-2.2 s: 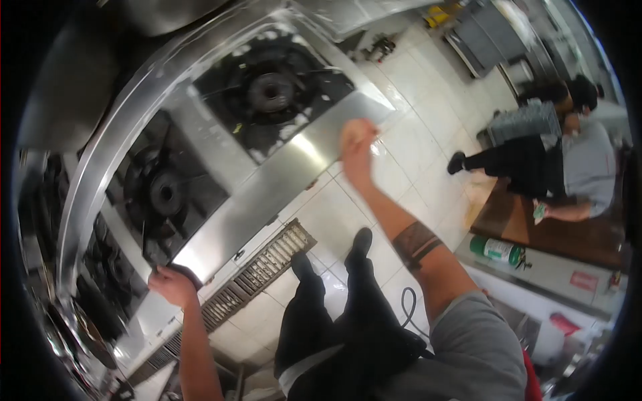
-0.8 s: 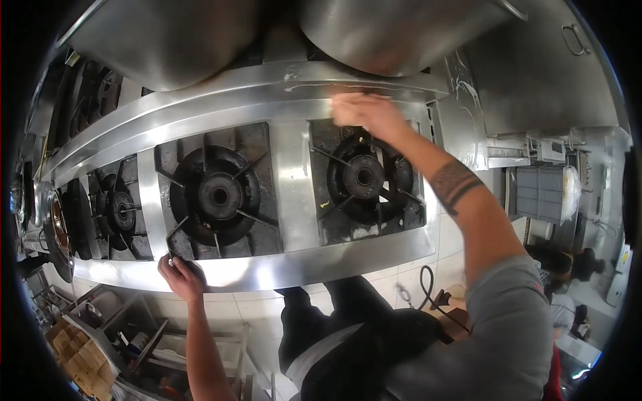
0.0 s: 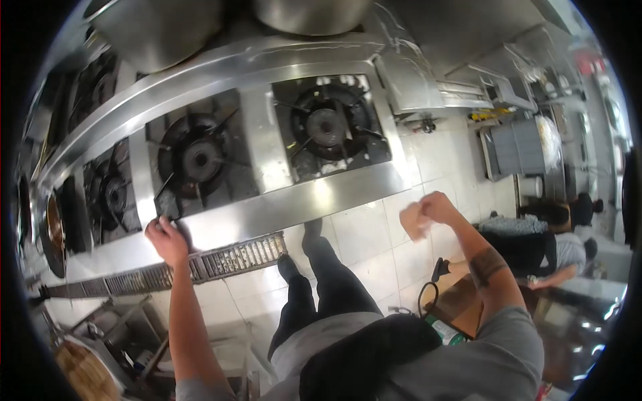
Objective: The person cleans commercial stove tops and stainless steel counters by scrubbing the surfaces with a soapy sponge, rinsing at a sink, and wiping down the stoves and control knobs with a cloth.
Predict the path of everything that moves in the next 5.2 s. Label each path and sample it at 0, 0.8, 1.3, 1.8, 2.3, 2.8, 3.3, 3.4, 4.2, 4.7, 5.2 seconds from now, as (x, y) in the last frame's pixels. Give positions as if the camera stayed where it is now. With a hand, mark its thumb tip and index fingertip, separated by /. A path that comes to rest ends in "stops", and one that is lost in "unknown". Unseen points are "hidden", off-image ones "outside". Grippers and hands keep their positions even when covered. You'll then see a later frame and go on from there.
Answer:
peach cleaning cloth: (414, 220) (261, 88) (309, 197) (286, 209) (341, 196) (197, 60) (266, 47) (284, 48) (383, 35) (306, 65) (346, 64)
right hand: (422, 207)/(419, 206) (244, 104)/(237, 87) (320, 212)/(304, 198) (268, 227)/(265, 202) (341, 213)/(326, 201) (212, 87)/(191, 84) (283, 58)/(259, 59) (299, 59)/(278, 58) (388, 38)/(384, 29) (310, 75)/(300, 67) (344, 71)/(347, 62)

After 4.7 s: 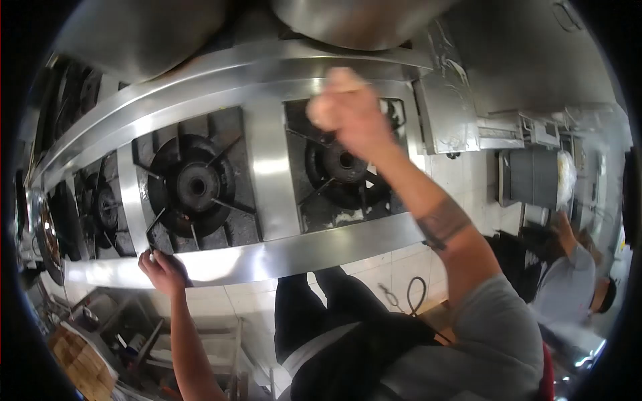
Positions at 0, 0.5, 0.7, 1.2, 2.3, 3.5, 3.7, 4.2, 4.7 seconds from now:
peach cleaning cloth: (334, 95) (382, 88) (405, 104) (463, 243) (416, 11) (477, 115) (467, 90) (413, 5) (459, 101)
left hand: (155, 253)/(149, 251) (156, 252)/(149, 250) (156, 252)/(149, 250) (156, 255)/(149, 252) (259, 232)/(247, 257) (267, 237)/(249, 264) (264, 234)/(247, 261) (260, 232)/(245, 254) (265, 234)/(252, 257)
right hand: (338, 109)/(326, 99) (379, 97)/(384, 85) (409, 121)/(412, 117) (474, 230)/(473, 230) (412, 8)/(412, 0) (476, 125)/(482, 111) (456, 88)/(463, 80) (407, 7)/(404, 6) (454, 117)/(452, 107)

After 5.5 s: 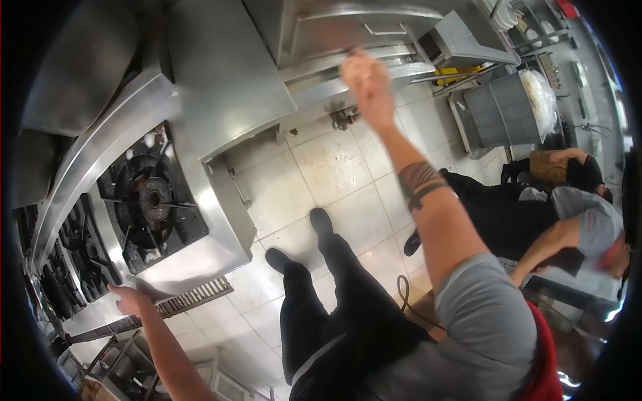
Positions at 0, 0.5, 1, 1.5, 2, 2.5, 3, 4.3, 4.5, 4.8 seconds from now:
peach cleaning cloth: (361, 68) (382, 80) (433, 64) (325, 95) (296, 104) (186, 200) (227, 219) (246, 213) (224, 165) (249, 227)
left hand: (109, 284)/(124, 301) (269, 220)/(260, 200) (269, 214)/(263, 200) (269, 213)/(261, 202) (264, 235)/(261, 228) (283, 350)/(283, 351) (244, 336)/(246, 334) (344, 353)/(344, 351) (333, 354)/(335, 351) (342, 358)/(341, 355)
right hand: (361, 79)/(364, 63) (376, 79)/(381, 77) (429, 62)/(430, 59) (306, 112)/(315, 90) (292, 103)/(291, 98) (187, 197)/(184, 186) (225, 211)/(222, 203) (240, 209)/(237, 201) (216, 156)/(210, 167) (241, 218)/(240, 213)

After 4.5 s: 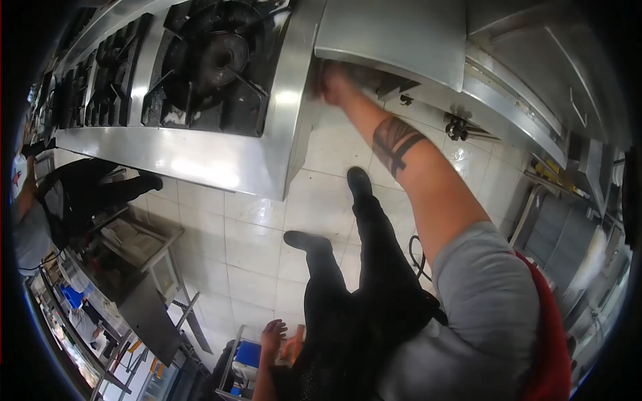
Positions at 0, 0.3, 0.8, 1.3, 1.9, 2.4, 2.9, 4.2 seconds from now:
peach cleaning cloth: (323, 78) (307, 157) (305, 185) (177, 147) (116, 153) (147, 160) (253, 165) (290, 191)
left hand: (280, 324)/(282, 322) (283, 332)/(284, 328) (270, 324)/(271, 321) (251, 338)/(255, 336) (243, 320)/(246, 316) (260, 317)/(265, 313) (303, 323)/(307, 320) (320, 315)/(324, 310)
right hand: (323, 64)/(307, 69) (305, 145)/(305, 137) (286, 175)/(276, 171) (177, 199)/(162, 192) (114, 166)/(111, 166) (142, 185)/(142, 184) (225, 173)/(229, 176) (274, 202)/(272, 191)

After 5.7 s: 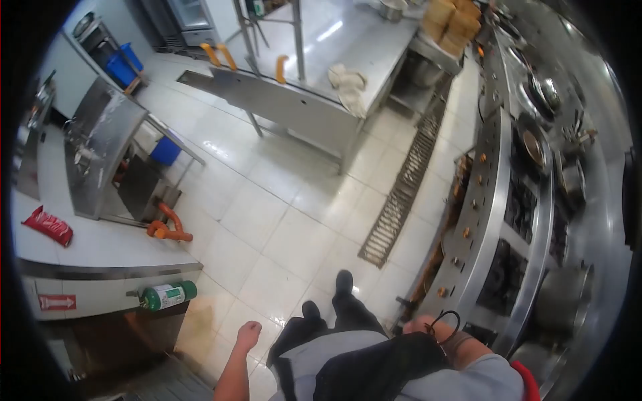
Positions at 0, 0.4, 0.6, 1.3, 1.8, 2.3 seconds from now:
peach cleaning cloth: (413, 327) (388, 130) (367, 61) (348, 71) (348, 71) hidden
left hand: (259, 326)/(259, 327) (252, 337)/(252, 338) (238, 327)/(241, 330) (198, 233)/(201, 237) (178, 208)/(180, 211) (148, 93)/(149, 94)
right hand: (411, 330)/(413, 328) (382, 131)/(390, 130) (351, 49)/(359, 54) (245, 99)/(249, 101) (202, 96)/(207, 99) (177, 60)/(179, 64)

